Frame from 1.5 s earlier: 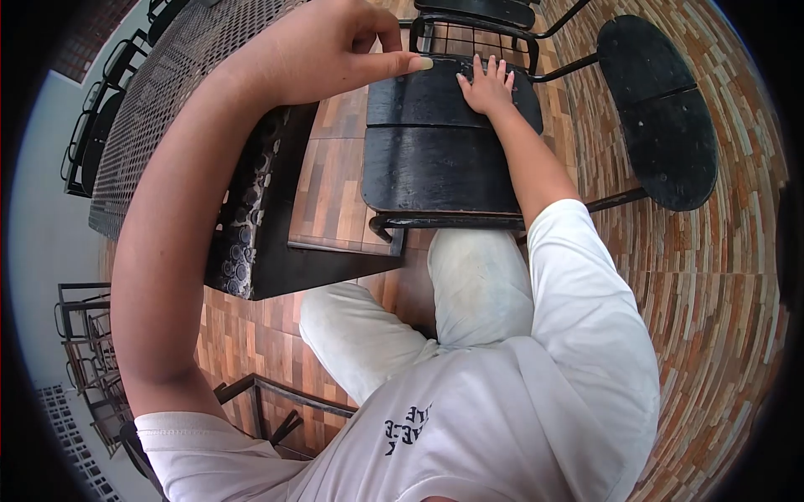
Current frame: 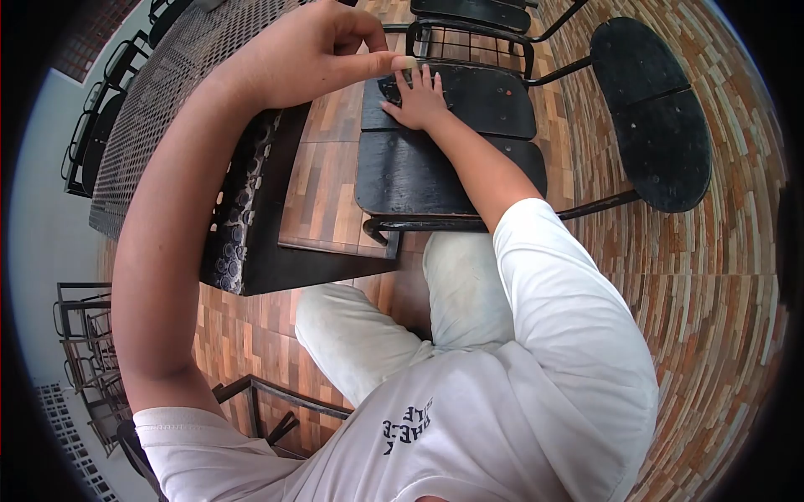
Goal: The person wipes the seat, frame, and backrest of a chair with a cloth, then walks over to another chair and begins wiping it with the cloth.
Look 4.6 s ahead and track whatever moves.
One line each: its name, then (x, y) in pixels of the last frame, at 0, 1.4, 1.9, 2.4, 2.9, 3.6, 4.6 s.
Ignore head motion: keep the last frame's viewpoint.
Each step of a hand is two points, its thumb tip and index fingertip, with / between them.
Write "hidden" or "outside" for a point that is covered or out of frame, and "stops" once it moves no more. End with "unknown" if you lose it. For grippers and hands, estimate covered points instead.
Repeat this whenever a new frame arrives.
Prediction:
dark striped cloth: (402, 88) (385, 137) (486, 145) (399, 93) (447, 179) (395, 125) (391, 108)
right hand: (384, 101)/(399, 69) (375, 150)/(383, 113) (478, 152)/(488, 121) (380, 98)/(398, 67) (436, 190)/(440, 153) (379, 134)/(394, 99) (378, 122)/(385, 92)

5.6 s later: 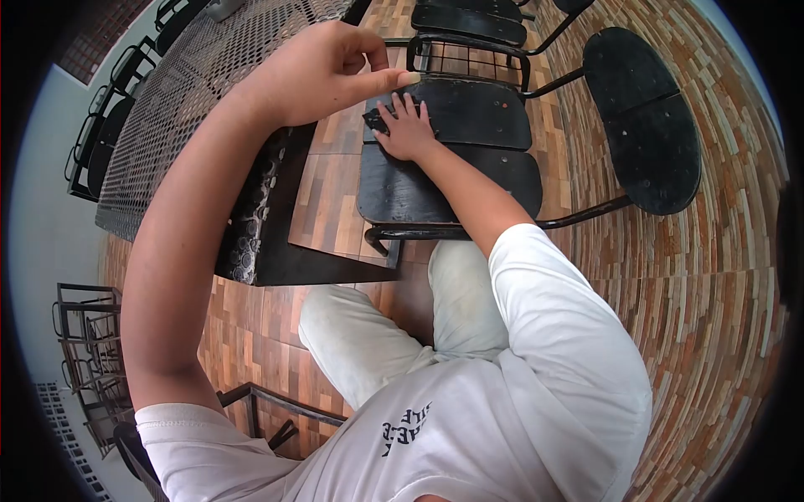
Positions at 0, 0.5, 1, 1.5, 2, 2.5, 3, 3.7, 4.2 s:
dark striped cloth: (387, 119) (492, 141) (380, 113) (476, 83) (389, 103) (503, 139) (497, 178) (477, 178) (462, 178)
left hand: (401, 83)/(367, 80) (414, 87)/(384, 76) (407, 82)/(372, 79) (413, 82)/(373, 82) (410, 117)/(375, 102) (394, 128)/(351, 116) (372, 88)/(322, 75) (436, 169)/(391, 162) (432, 176)/(388, 165)
right hand: (375, 132)/(380, 102) (480, 144)/(496, 119) (370, 125)/(376, 94) (457, 83)/(475, 67) (369, 118)/(373, 88) (492, 134)/(514, 112) (481, 179)/(502, 146) unknown

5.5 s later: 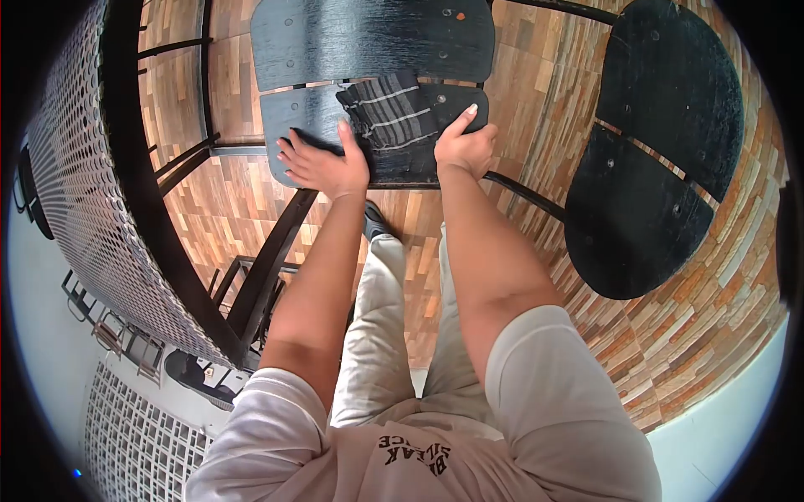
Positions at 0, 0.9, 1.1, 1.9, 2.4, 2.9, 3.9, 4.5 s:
dark striped cloth: (389, 110) (322, 98) (399, 153) (317, 146) (399, 155) (325, 34) outside outside
left hand: (340, 124)/(285, 132) (352, 98)/(294, 78) (425, 167)/(379, 128) (339, 146)/(282, 139) (431, 169)/(390, 133) (357, 17)/(290, 3) outside outside

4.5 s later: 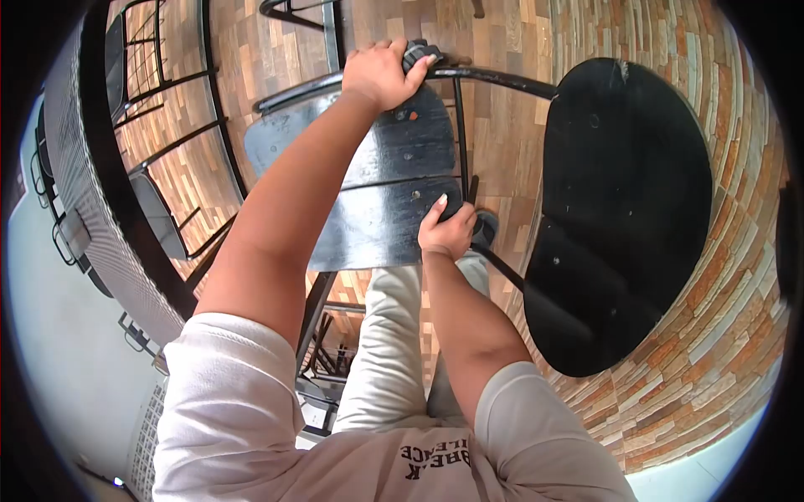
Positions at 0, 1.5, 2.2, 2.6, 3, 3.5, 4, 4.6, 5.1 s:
dark striped cloth: (420, 56) hidden (311, 74) (260, 98) (269, 110) (356, 292) (331, 261) (425, 271) (451, 243)
left hand: (426, 58)/(396, 48) (463, 67)/(451, 63) (317, 71)/(300, 77) (268, 86)/(264, 101) (270, 102)/(260, 103) (337, 299)/(345, 285) (304, 260)/(316, 237) (400, 272)/(420, 265) (374, 226)/(334, 216)
right hand: (441, 196)/(459, 208) (441, 197)/(460, 207) (441, 197)/(458, 207) (443, 198)/(460, 207) (442, 197)/(460, 208) (442, 195)/(463, 207) (440, 199)/(465, 207) (424, 283)/(434, 269) (483, 228)/(466, 218)

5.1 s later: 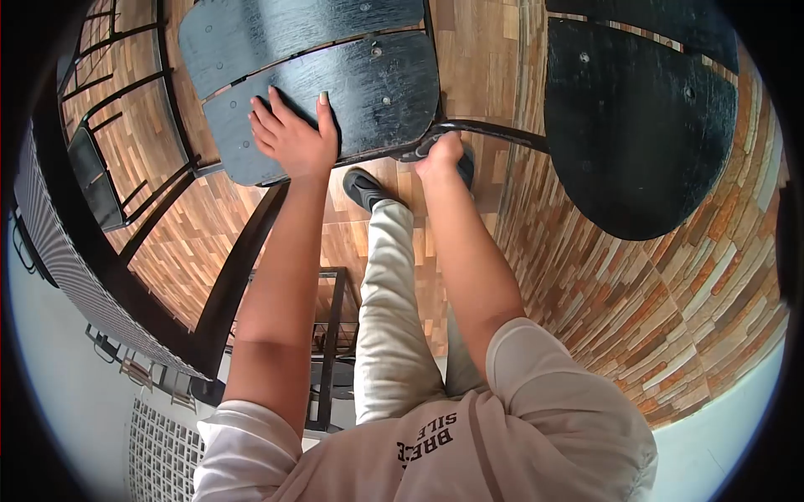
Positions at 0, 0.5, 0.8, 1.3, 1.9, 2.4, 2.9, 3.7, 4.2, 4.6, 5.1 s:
dark striped cloth: (423, 147) (437, 143) (433, 155) (502, 153) (491, 138) (522, 141) (459, 167) (382, 42) (392, 48) (367, 66) (392, 57)
right hand: (461, 122)/(439, 117) (452, 109)/(427, 103) (456, 127)/(427, 128) (523, 174)/(518, 151) (487, 103)/(490, 109) (530, 119)/(529, 123) (471, 155)/(469, 154) (384, 50)/(387, 25) (383, 61)/(390, 39) (376, 77)/(372, 55) (380, 73)/(380, 54)

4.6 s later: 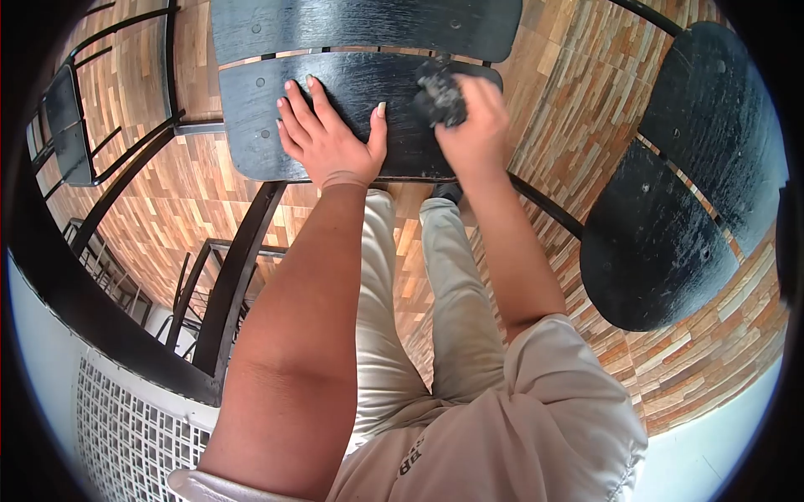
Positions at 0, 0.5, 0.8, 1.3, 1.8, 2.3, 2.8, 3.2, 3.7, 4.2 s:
dark striped cloth: (441, 94) (468, 93) (428, 135) (487, 137) (473, 111) (464, 103) (441, 122) (422, 177) (464, 29) (411, 166)
right hand: (445, 108)/(453, 86) (449, 104)/(459, 87) (435, 140)/(440, 120) (472, 138)/(481, 116) (472, 117)/(484, 95) (464, 110)/(479, 82) (452, 134)/(457, 104) (436, 184)/(436, 158) (461, 41)/(482, 12) (426, 168)/(418, 137)

